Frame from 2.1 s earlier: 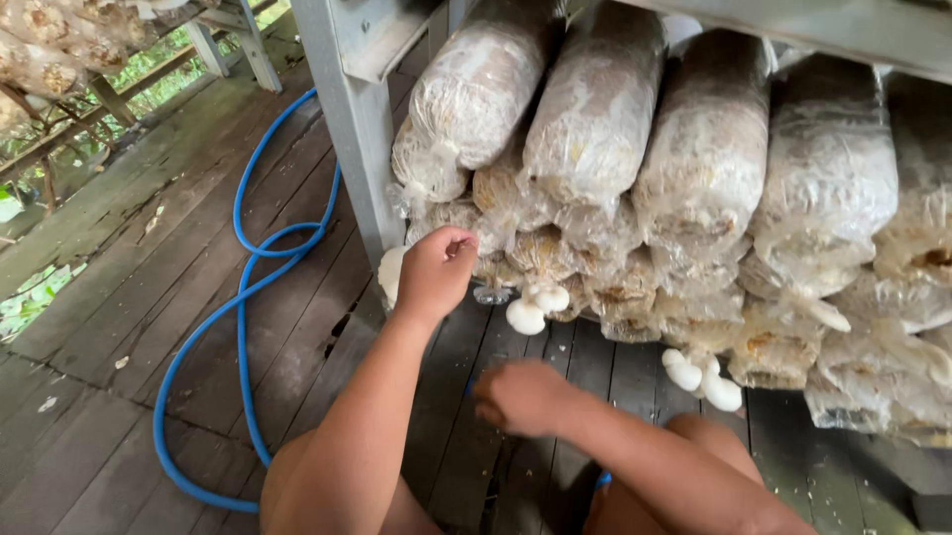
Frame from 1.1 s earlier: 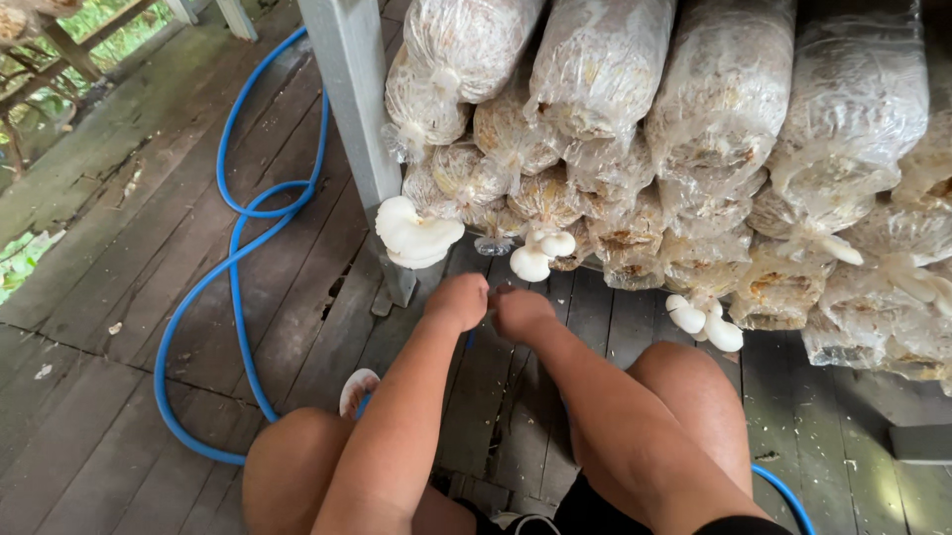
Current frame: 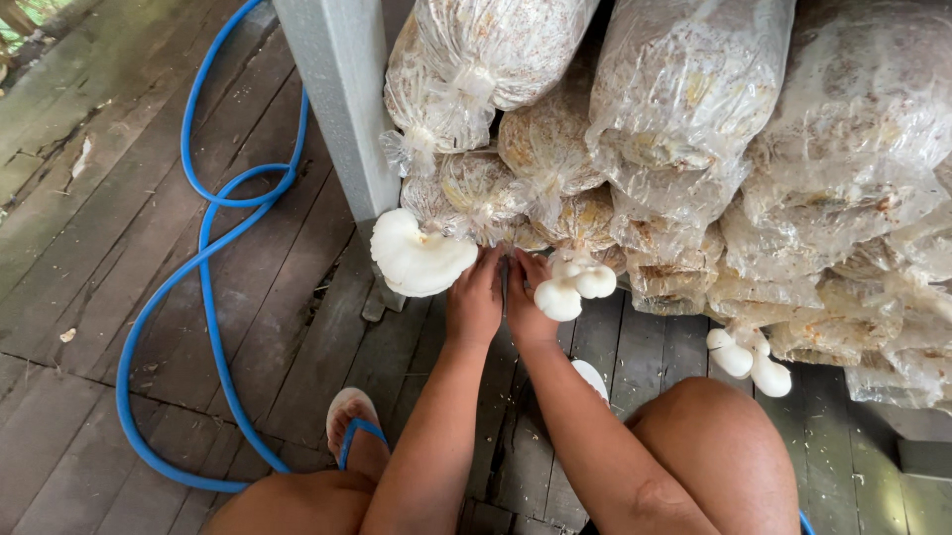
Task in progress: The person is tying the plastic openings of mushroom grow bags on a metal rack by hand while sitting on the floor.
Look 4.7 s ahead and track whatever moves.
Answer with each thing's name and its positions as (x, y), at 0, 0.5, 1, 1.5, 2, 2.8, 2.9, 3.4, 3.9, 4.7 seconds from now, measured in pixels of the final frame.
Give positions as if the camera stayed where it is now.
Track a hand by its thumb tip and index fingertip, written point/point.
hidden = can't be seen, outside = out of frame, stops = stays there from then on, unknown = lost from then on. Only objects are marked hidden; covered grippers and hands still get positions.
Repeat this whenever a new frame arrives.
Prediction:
mushroom grow bag with clear plastic neck: (513, 238) (489, 231) (489, 233) (491, 226) (483, 230) (495, 235) (496, 235) (499, 237) (496, 236) (492, 231)
left hand: (498, 265)/(501, 248) (498, 254)/(502, 246) (494, 252)/(493, 253) (498, 256)/(501, 244) (494, 246)/(501, 236) (499, 261)/(499, 258) (498, 260)/(501, 256) (487, 269)/(490, 263) (507, 261)/(510, 258) (492, 265)/(493, 263)
right hand: (514, 262)/(518, 248) (515, 260)/(516, 249) (521, 272)/(525, 256) (519, 266)/(522, 248) (520, 253)/(518, 242) (512, 261)/(509, 263) (514, 262)/(510, 264) (514, 262)/(511, 266) (518, 265)/(509, 268) (526, 263)/(525, 261)

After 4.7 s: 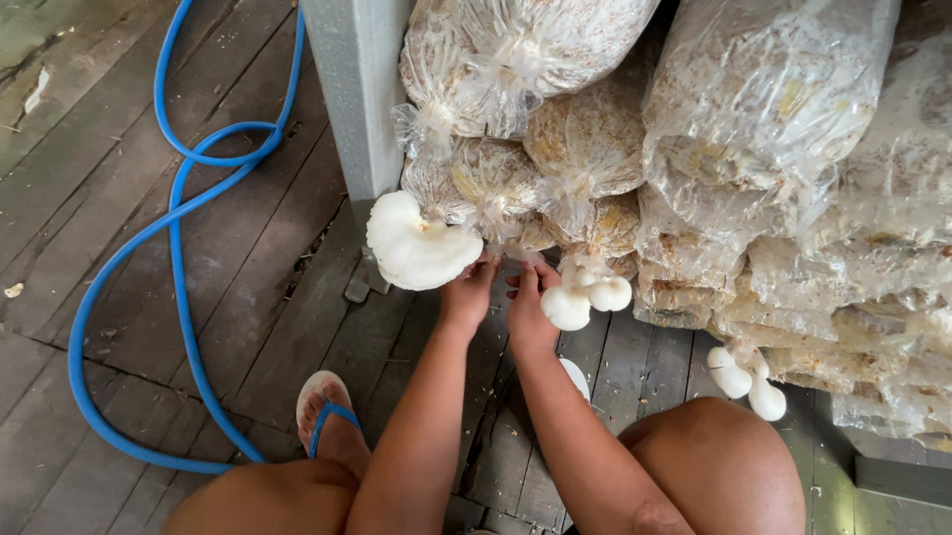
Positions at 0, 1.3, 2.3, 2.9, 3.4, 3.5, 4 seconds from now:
left hand: (494, 260)/(495, 257) (512, 243)/(516, 240) (486, 224)/(497, 223) (494, 236)/(490, 231) (487, 216)/(467, 199) (488, 214)/(470, 198) (486, 235)/(478, 230)
right hand: (530, 262)/(528, 259) (535, 256)/(529, 255) (543, 247)/(531, 244) (546, 247)/(533, 249) (539, 247)/(540, 232) (523, 246)/(533, 227) (509, 236)/(512, 223)

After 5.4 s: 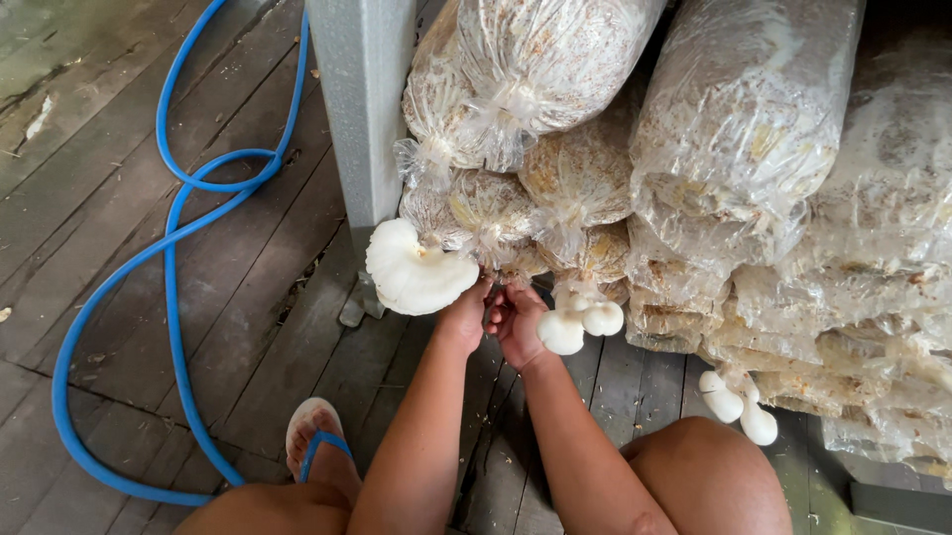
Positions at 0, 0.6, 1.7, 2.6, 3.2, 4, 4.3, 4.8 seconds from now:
left hand: (489, 268)/(491, 267) (493, 282)/(500, 278) (520, 282)/(521, 282) (516, 290)/(526, 289) (503, 284)/(516, 261) (504, 274)/(515, 262) (506, 273)/(512, 259) (504, 267)/(504, 257)
right hand: (509, 287)/(505, 292) (525, 287)/(522, 285) (537, 279)/(531, 282) (515, 281)/(526, 280) (524, 285)/(537, 283) (532, 276)/(535, 259) (525, 270)/(527, 251) (513, 276)/(522, 251)

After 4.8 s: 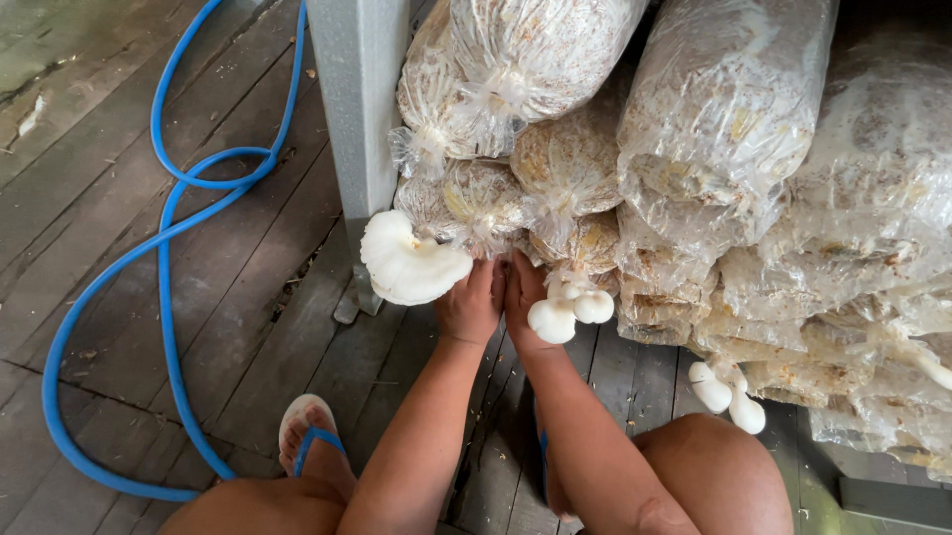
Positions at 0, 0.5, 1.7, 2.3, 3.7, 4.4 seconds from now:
left hand: (496, 263)/(496, 253) (484, 263)/(487, 274) (474, 260)/(470, 251) (474, 255)/(476, 264) (490, 263)/(490, 278) (485, 277)/(497, 293)
right hand: (506, 273)/(514, 248) (505, 303)/(502, 299) (491, 275)/(490, 287) (493, 275)/(492, 280) (506, 273)/(501, 276) (516, 281)/(510, 306)

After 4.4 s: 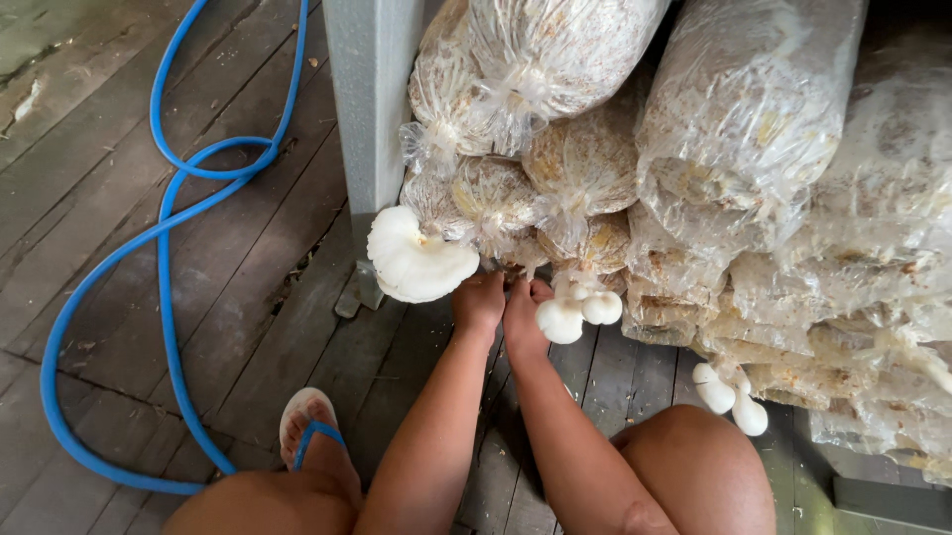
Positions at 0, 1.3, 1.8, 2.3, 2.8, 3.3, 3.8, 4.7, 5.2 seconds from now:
left hand: (494, 274)/(505, 290) (475, 261)/(478, 261) (476, 246)/(477, 251) (510, 308)/(512, 305) (477, 247)/(489, 250) (479, 211)/(473, 219) (481, 221)/(477, 227) (482, 229)/(471, 235) (490, 219)/(486, 224)
right hand: (525, 279)/(519, 304) (515, 274)/(503, 283) (536, 271)/(537, 274) (512, 347)/(508, 341) (509, 283)/(509, 277) (498, 243)/(503, 234) (499, 233)/(500, 227) (509, 243)/(509, 245) (498, 241)/(510, 244)

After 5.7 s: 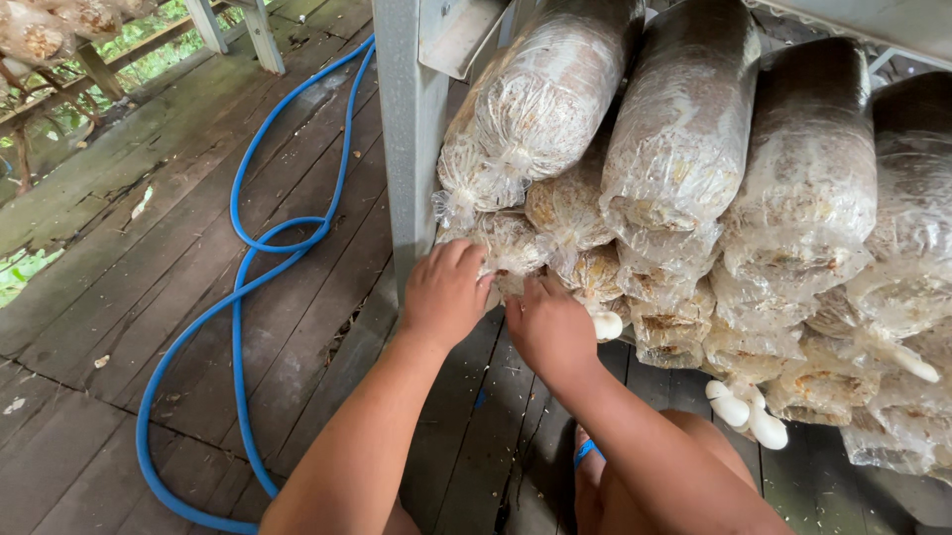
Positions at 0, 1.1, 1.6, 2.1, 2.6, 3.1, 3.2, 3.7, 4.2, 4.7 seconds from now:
left hand: (489, 277)/(482, 258) (486, 276)/(487, 271) (483, 274)/(488, 279) (480, 269)/(482, 274) (476, 282)/(477, 283) (482, 284)/(477, 285) (479, 286)/(477, 289) (471, 284)/(477, 292) (494, 274)/(491, 253) (496, 259)/(490, 259)
right hand: (512, 303)/(528, 297) (504, 286)/(500, 292) (510, 284)/(503, 284) (508, 282)/(507, 282) (506, 295)/(501, 299) (500, 305)/(500, 313) (493, 317)/(496, 321) (487, 314)/(495, 280) (513, 307)/(525, 294) (503, 285)/(511, 267)

